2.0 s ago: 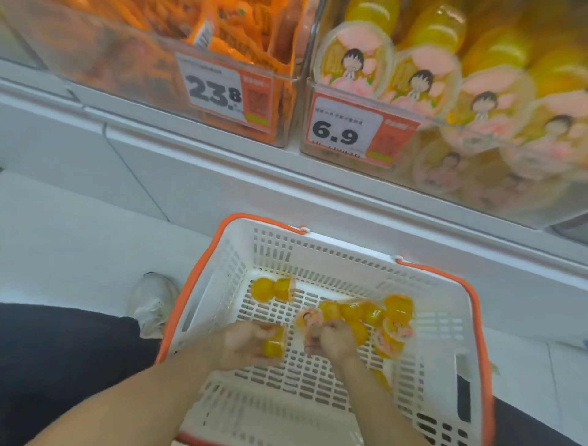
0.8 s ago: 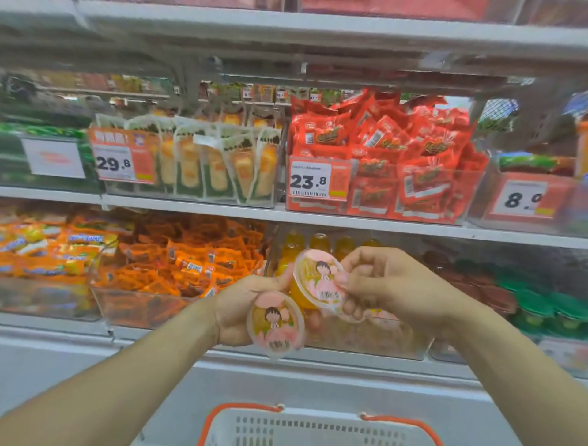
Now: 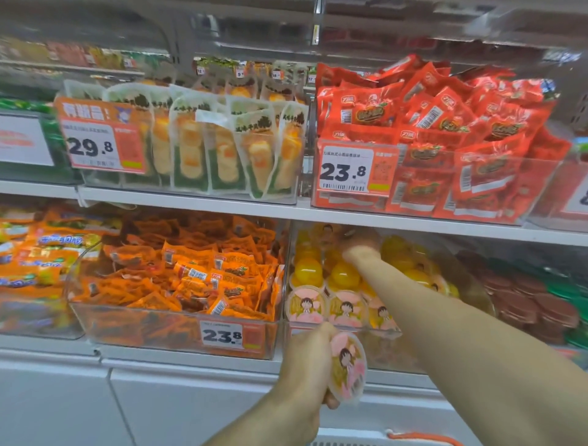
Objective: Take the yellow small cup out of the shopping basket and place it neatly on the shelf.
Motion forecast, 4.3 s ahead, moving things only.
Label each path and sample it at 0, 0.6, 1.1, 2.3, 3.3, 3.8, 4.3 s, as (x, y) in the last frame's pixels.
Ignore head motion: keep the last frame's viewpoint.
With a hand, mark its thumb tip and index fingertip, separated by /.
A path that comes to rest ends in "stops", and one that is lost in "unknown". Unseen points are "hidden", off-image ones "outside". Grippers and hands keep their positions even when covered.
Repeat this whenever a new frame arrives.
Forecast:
yellow jelly cup: (345, 366) (335, 350) (341, 327) (359, 237) stops
left hand: (335, 328)/(352, 353) (325, 308)/(352, 330) (363, 334)/(328, 299) (374, 335)/(375, 328) outside outside outside
right hand: (341, 232)/(343, 235) (346, 241)/(347, 241) (359, 329)/(357, 310) (378, 241)/(374, 235) (403, 445)/(406, 439) outside outside

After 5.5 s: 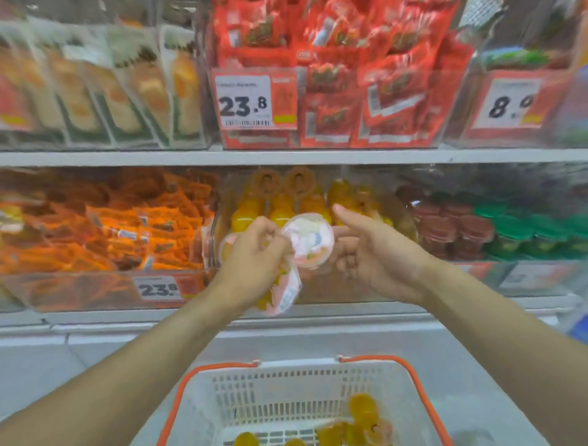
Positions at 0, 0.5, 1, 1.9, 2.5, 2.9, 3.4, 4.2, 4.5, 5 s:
yellow jelly cup: (308, 241) (328, 197) (329, 185) (329, 183) stops
yellow jelly cup: (280, 290) (312, 275) (305, 273) (311, 277) (309, 241) (332, 255) (374, 182) (360, 183) stops
left hand: (291, 234)/(285, 243) (312, 224)/(312, 233) (298, 229)/(305, 239) (305, 234)/(310, 244) (292, 218)/(307, 220) (351, 229)/(340, 228) (312, 244)/(307, 234) (314, 238)/(310, 229) (314, 237)/(311, 231) (360, 360)/(353, 365)
right hand: (329, 214)/(315, 242) (336, 206)/(344, 199) (350, 191)/(351, 188) (347, 185)/(351, 193) (317, 228)/(326, 227) (339, 259)/(344, 247) (382, 194)/(388, 193) (374, 192)/(382, 188) (383, 189)/(383, 188) (376, 341)/(375, 347)

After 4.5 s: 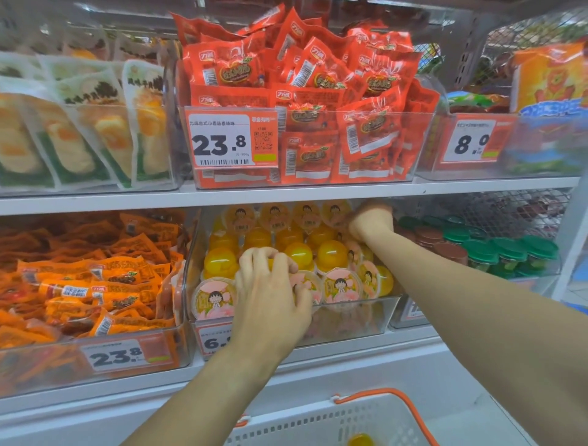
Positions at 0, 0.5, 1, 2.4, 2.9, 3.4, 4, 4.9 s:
yellow jelly cup: hidden outside outside (313, 310) (239, 247) (235, 232) stops
yellow jelly cup: hidden outside outside hidden hidden (228, 317) (217, 308) (267, 259)
left hand: (300, 279)/(297, 272) (357, 409)/(350, 415) outside unknown
right hand: (360, 219)/(360, 219) (372, 384)/(372, 391) outside (318, 279)/(309, 291) (257, 237)/(262, 238) (262, 230)/(261, 240) (260, 231)/(272, 244) (284, 265)/(291, 262)

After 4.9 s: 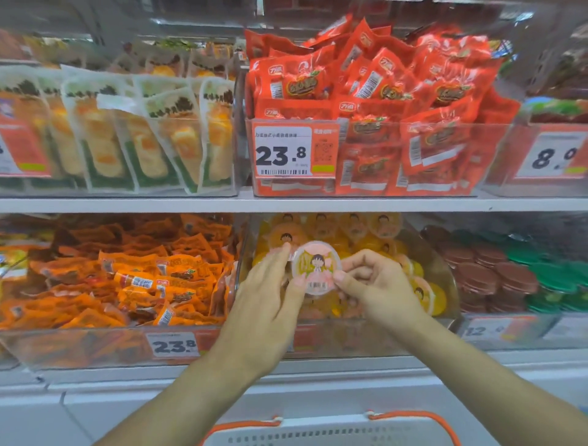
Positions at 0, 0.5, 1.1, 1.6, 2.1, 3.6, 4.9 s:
yellow jelly cup: (316, 268) (326, 240) stops
yellow jelly cup: outside outside outside outside outside (369, 315) (363, 240)
yellow jelly cup: outside outside outside outside outside (345, 377) (345, 316)
left hand: (301, 273)/(295, 238) (312, 279)/(301, 244) (322, 295)/(316, 311) outside outside (378, 308)/(383, 311) (348, 302)/(363, 301)
right hand: (333, 275)/(340, 273) (348, 241)/(347, 236) (359, 234)/(356, 241) outside outside (378, 323)/(372, 301) (375, 232)/(383, 237)

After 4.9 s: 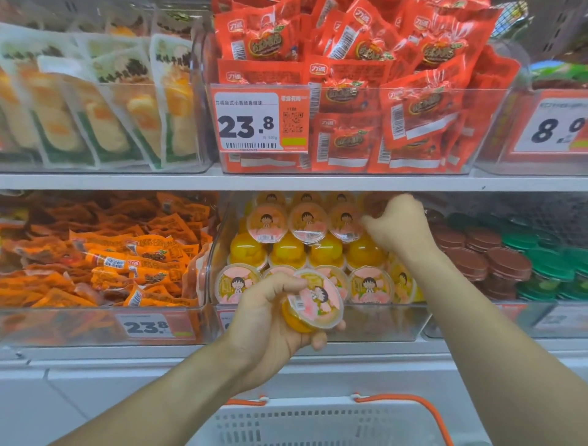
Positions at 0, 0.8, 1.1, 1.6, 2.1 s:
yellow jelly cup: (312, 302) (367, 227) (387, 216) stops
left hand: (313, 286)/(335, 285) (339, 292)/(328, 240) (338, 308)/(337, 263) (340, 315)/(341, 268) (337, 311)/(337, 272)
right hand: (359, 214)/(369, 219) (386, 240)/(385, 232) (404, 218)/(414, 214) (408, 222)/(421, 224) (408, 218)/(423, 221)

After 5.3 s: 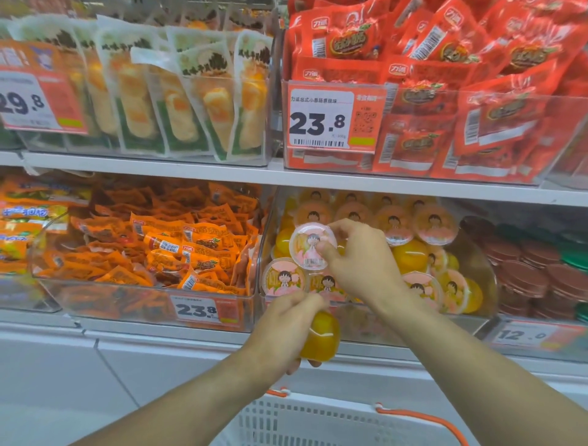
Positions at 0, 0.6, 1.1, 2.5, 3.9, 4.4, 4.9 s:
yellow jelly cup: (319, 337) (314, 334) (310, 310) (358, 251) hidden hidden (362, 254)
yellow jelly cup: hidden hidden hidden hidden outside outside (399, 422)
yellow jelly cup: hidden hidden hidden hidden outside outside (347, 443)
left hand: (323, 296)/(328, 314) (317, 289)/(323, 303) (339, 310)/(318, 296) (335, 313)/(327, 254) outside outside (404, 405)/(391, 423)
right hand: (320, 237)/(326, 227) (314, 239)/(329, 233) (327, 217)/(332, 222) (368, 240)/(366, 233) outside outside (409, 429)/(391, 430)

